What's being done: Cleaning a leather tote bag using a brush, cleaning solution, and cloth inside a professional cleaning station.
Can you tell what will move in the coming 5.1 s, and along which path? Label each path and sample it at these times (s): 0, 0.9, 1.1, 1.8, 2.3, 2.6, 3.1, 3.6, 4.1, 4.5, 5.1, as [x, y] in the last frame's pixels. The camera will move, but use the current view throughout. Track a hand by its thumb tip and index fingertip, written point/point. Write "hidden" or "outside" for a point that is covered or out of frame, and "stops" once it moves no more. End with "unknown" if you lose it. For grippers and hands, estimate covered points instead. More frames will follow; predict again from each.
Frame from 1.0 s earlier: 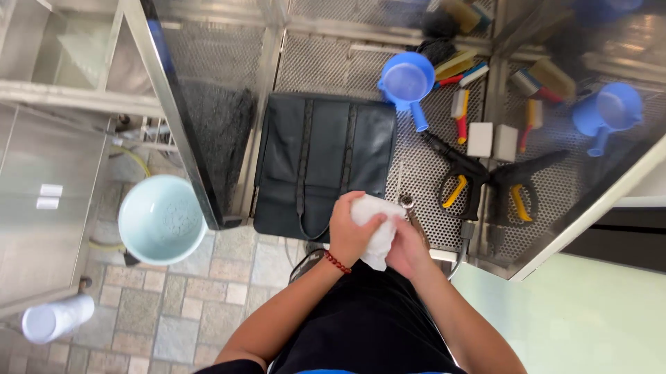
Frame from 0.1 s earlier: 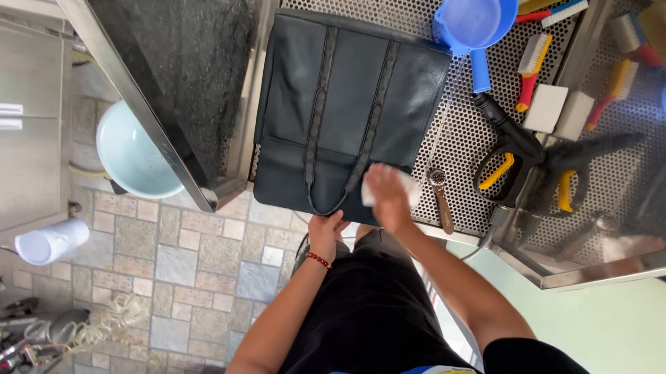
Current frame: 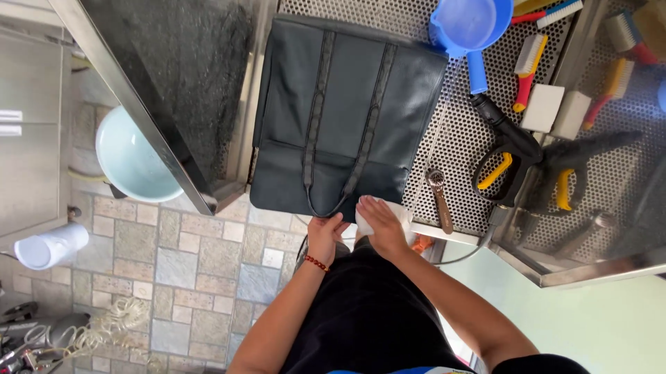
white cleaning cloth: [383, 216] [376, 194] [367, 187] [375, 175] [347, 170] [376, 171] [391, 187] [424, 178] [400, 207] [384, 222] [345, 195]
left hand: [341, 215]/[337, 209] [323, 183]/[345, 170] [326, 183]/[347, 173] [327, 182]/[352, 170] [321, 180]/[343, 162] [323, 183]/[346, 171] [332, 182]/[357, 173] [331, 180]/[358, 172] [331, 184]/[356, 177] [330, 185]/[351, 177] [285, 194]/[313, 178]
right hand: [377, 228]/[362, 203] [359, 201]/[359, 172] [362, 198]/[358, 174] [361, 185]/[346, 168] [332, 182]/[325, 155] [362, 182]/[354, 156] [382, 206]/[372, 180] [408, 187]/[404, 174] [399, 223]/[386, 201] [385, 235]/[374, 213] [333, 206]/[329, 182]

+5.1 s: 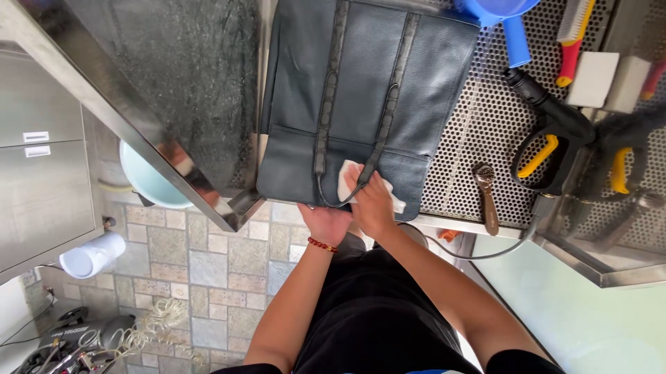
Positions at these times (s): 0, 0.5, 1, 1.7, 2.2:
white cleaning cloth: [364, 185] [344, 213] [356, 214] [388, 199] [353, 173]
left hand: [301, 189]/[329, 170] [301, 184]/[327, 177] [304, 189]/[331, 176] [288, 199]/[329, 179] [307, 194]/[337, 181]
right hand: [352, 197]/[347, 172] [349, 221]/[326, 202] [355, 215]/[339, 200] [387, 212]/[373, 193] [341, 176]/[326, 156]

